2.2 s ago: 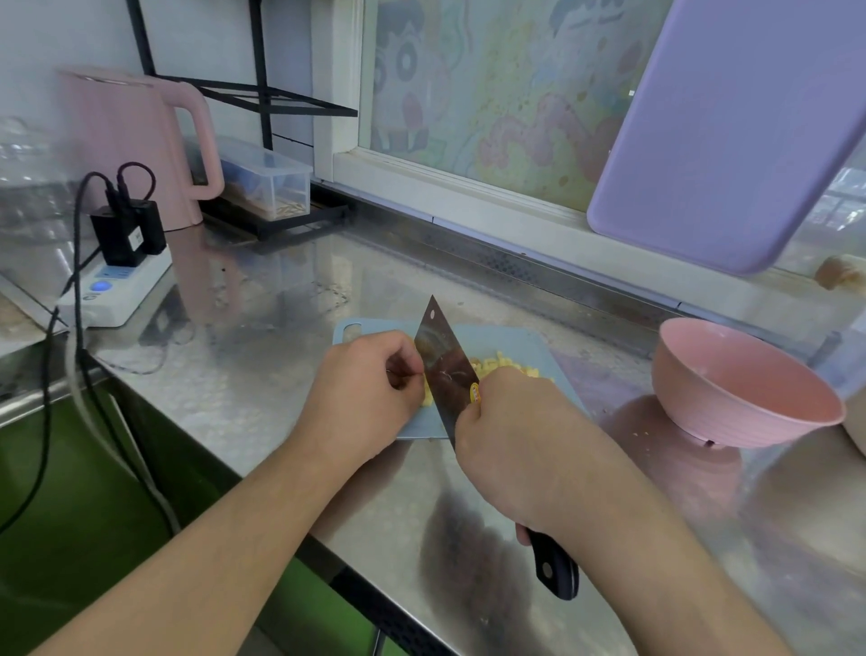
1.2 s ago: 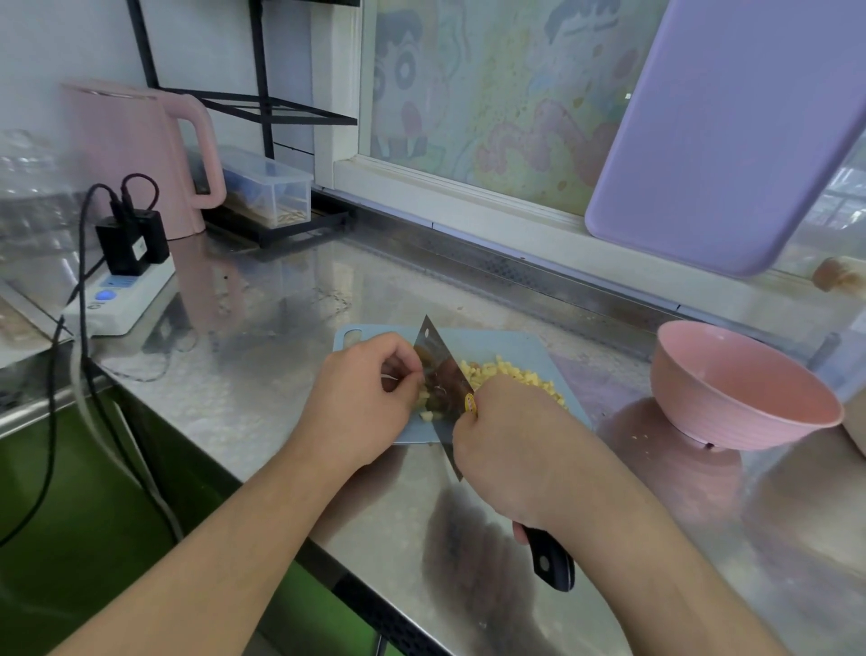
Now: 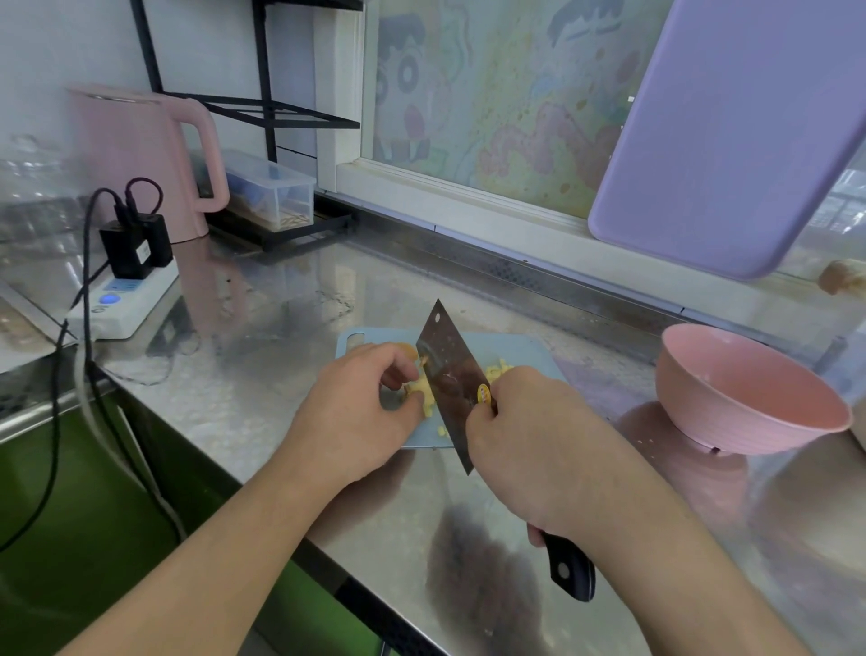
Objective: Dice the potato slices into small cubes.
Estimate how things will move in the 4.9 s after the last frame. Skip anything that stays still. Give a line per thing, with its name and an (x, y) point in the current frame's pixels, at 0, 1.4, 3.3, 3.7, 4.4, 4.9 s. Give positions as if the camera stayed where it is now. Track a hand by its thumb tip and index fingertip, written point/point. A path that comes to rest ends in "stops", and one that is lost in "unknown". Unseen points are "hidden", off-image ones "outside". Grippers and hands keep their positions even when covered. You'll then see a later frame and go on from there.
cleaver with black handle: (460, 384) (438, 386) hidden (446, 395) (462, 378) (450, 406)
left hand: (420, 394)/(419, 380) (404, 393)/(417, 393) (399, 392)/(405, 379) (410, 388)/(417, 389) (363, 381)/(401, 374) (369, 373)/(383, 365)
right hand: (478, 405)/(497, 421) (448, 419)/(467, 434) unknown

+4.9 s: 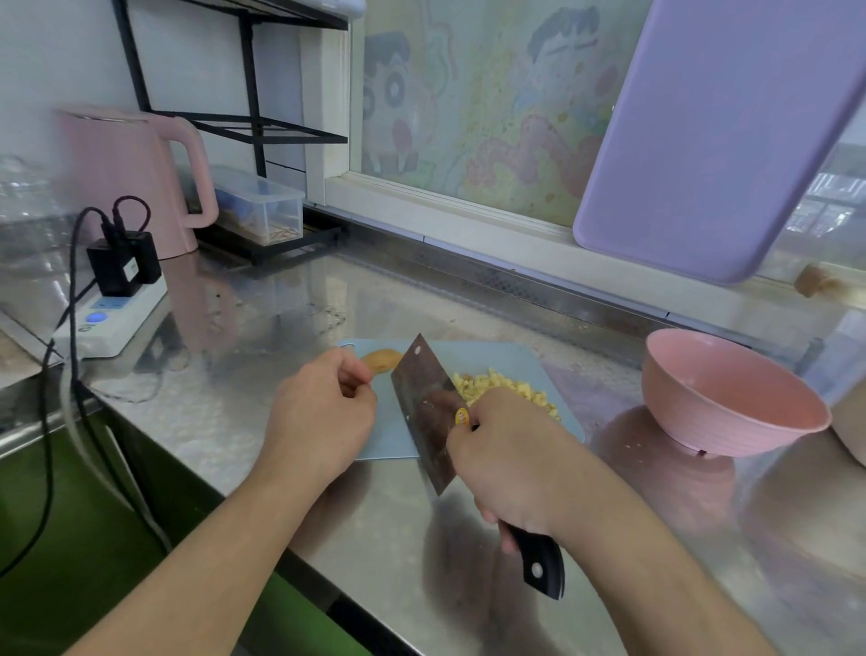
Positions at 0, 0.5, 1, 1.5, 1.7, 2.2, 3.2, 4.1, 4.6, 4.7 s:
cleaver with black handle: (437, 417) (492, 383) (473, 399) (462, 387) (482, 378) (504, 355) (512, 404) (520, 393) stops
pile of diced potato: (495, 385) (456, 398) (507, 383) (492, 373) (452, 392) (491, 403) stops
left hand: (358, 385)/(372, 377) (355, 386)/(373, 381) (360, 387)/(376, 382) (362, 389)/(378, 384) (363, 387)/(381, 384) (445, 366)/(481, 326) (459, 351)/(483, 379) (544, 324)/(521, 371) (482, 328)/(475, 375) (487, 321)/(478, 367)
right hand: (461, 430)/(474, 459) (531, 410)/(527, 439) (512, 427)/(511, 445) (486, 415)/(480, 434) (512, 398)/(504, 422) (529, 382)/(530, 412) (508, 402)/(516, 404) (519, 399)/(529, 406) (529, 408)/(532, 421) (529, 406)/(533, 418)

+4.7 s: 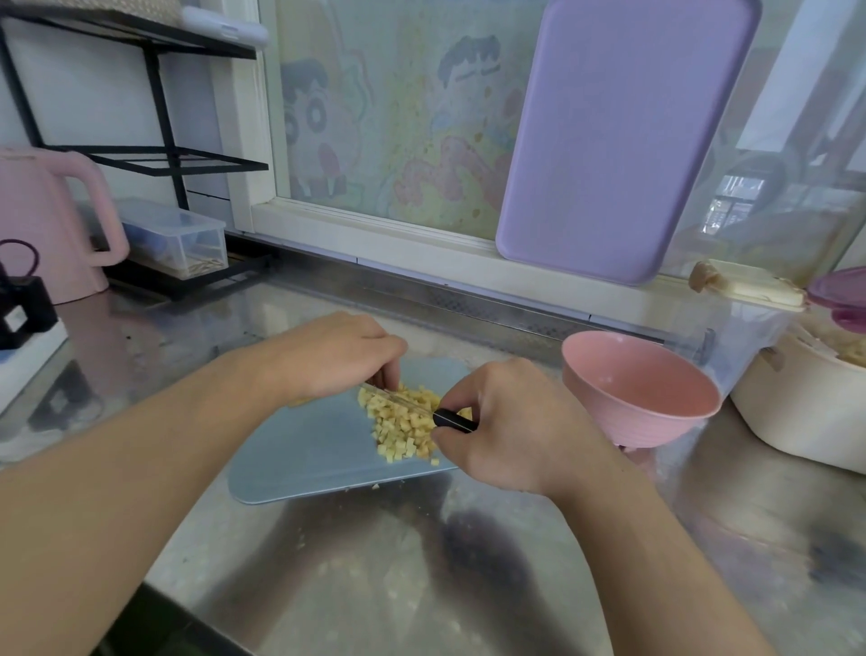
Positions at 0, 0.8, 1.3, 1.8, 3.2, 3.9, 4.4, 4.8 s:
cleaver with black handle: (433, 414) (446, 360) (382, 421) (411, 389) (385, 421) (428, 390) (422, 423) (428, 394)
pile of diced potato: (405, 425) (405, 425) (415, 408) (388, 428) (406, 410) (387, 428) stops
left hand: (401, 342)/(396, 389) (339, 317)/(353, 330) (320, 387)/(331, 402) (324, 404)/(340, 378) (319, 381)/(330, 385) (329, 394)/(343, 392) (326, 391)/(338, 395) (336, 394)/(347, 397)
right hand: (441, 424)/(446, 436) (476, 384)/(492, 414) (417, 438)/(418, 462) (443, 410)/(448, 440) (426, 448)/(433, 467) (463, 407)/(482, 436) (464, 434)/(484, 459) (472, 409)/(494, 438)

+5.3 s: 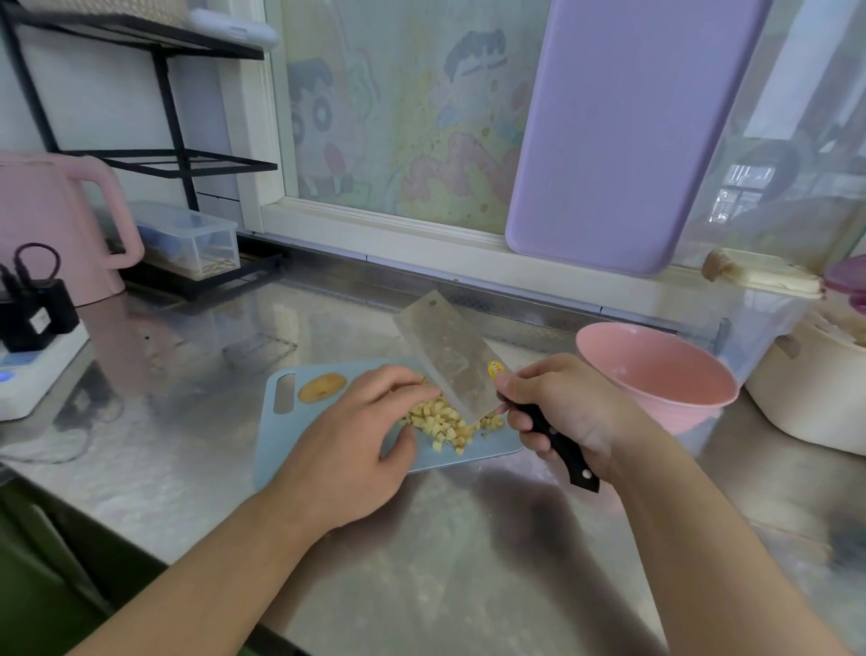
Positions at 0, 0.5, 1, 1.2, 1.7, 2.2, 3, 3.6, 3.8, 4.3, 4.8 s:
cleaver with black handle: (467, 365) (461, 360) (459, 358) (455, 357) (447, 358) (439, 361) (395, 400) (378, 406) (375, 407) (369, 410) (354, 398)
potato slice with brown skin: (322, 388) (326, 386) (330, 384) (331, 384) (345, 399) (353, 405) (351, 421) stops
left hand: (411, 427)/(443, 388) (350, 423)/(353, 388) (333, 378)/(330, 355) (324, 397)/(320, 351) (340, 393)/(333, 395) (360, 394)/(345, 392) (345, 411)/(348, 384) (346, 420)/(353, 418) stops
right hand: (495, 382)/(502, 413) (492, 382)/(501, 408) (491, 380)/(500, 407) (486, 378)/(499, 406) (479, 383)/(497, 411) (472, 381)/(490, 414) (435, 427)/(433, 442) (417, 412)/(422, 449) (415, 412)/(421, 451) (406, 413)/(411, 451) (393, 415)/(379, 429)

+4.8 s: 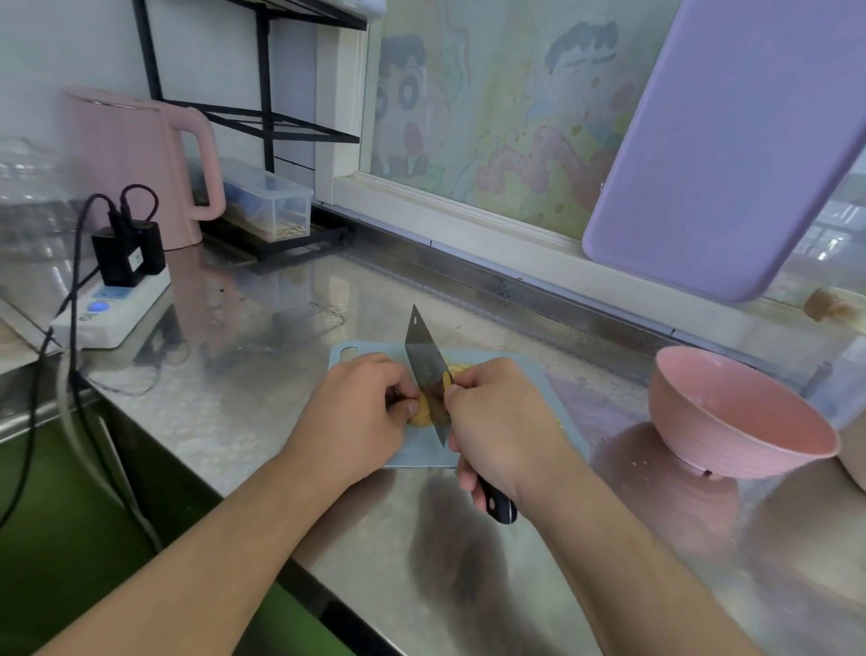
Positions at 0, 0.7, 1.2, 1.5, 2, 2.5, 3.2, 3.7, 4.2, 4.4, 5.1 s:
left hand: (409, 404)/(416, 401) (409, 401)/(416, 405) (410, 402)/(414, 403) (405, 402)/(413, 405) (408, 402)/(415, 405) (405, 401)/(413, 406) (402, 401)/(410, 405) (400, 401)/(411, 405) (398, 401)/(407, 406) (386, 406)/(404, 411) (396, 402)/(407, 406)
right hand: (469, 406)/(456, 418) (485, 399)/(483, 436) (479, 406)/(476, 442) (477, 417)/(466, 432) (477, 409)/(470, 442) (473, 405)/(469, 445) (477, 419)/(463, 424) (465, 397)/(460, 436) (461, 401)/(448, 432) (457, 404)/(450, 420) (461, 405)/(450, 436)

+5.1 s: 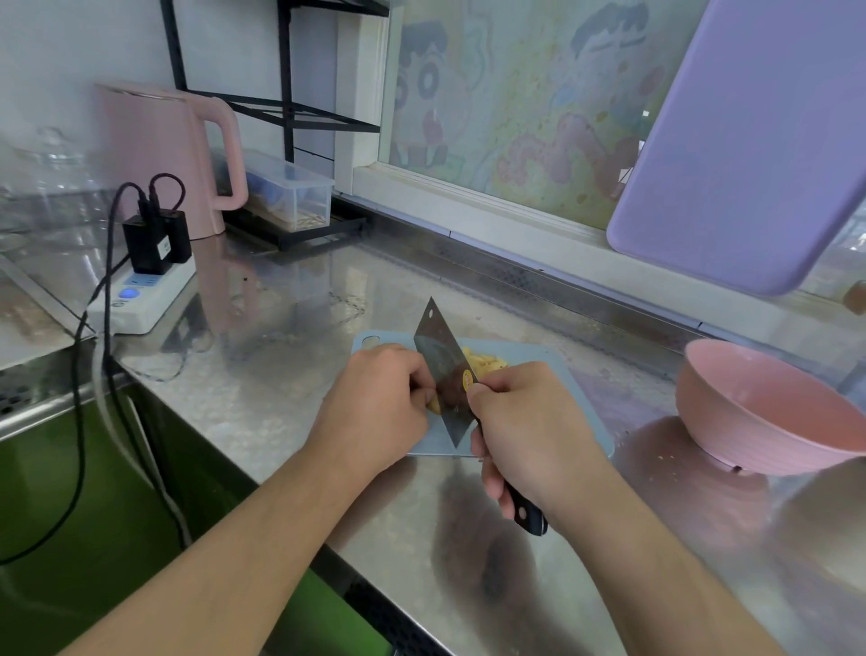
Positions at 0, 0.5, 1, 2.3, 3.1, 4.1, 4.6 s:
cleaver with black handle: (449, 379) (449, 373) (446, 369) (445, 388) (442, 383) (447, 410) (450, 409)
left hand: (419, 391)/(431, 396) (414, 383)/(422, 391) (408, 378)/(417, 385) (415, 383)/(426, 389) (415, 381)/(426, 387) (504, 338)/(452, 375) (521, 335)/(457, 367)
right hand: (488, 394)/(477, 424) (487, 389)/(485, 434) (485, 386)/(479, 429) (477, 399)/(473, 411) (462, 401)/(457, 427) (456, 393)/(458, 403) (459, 389)/(458, 398)

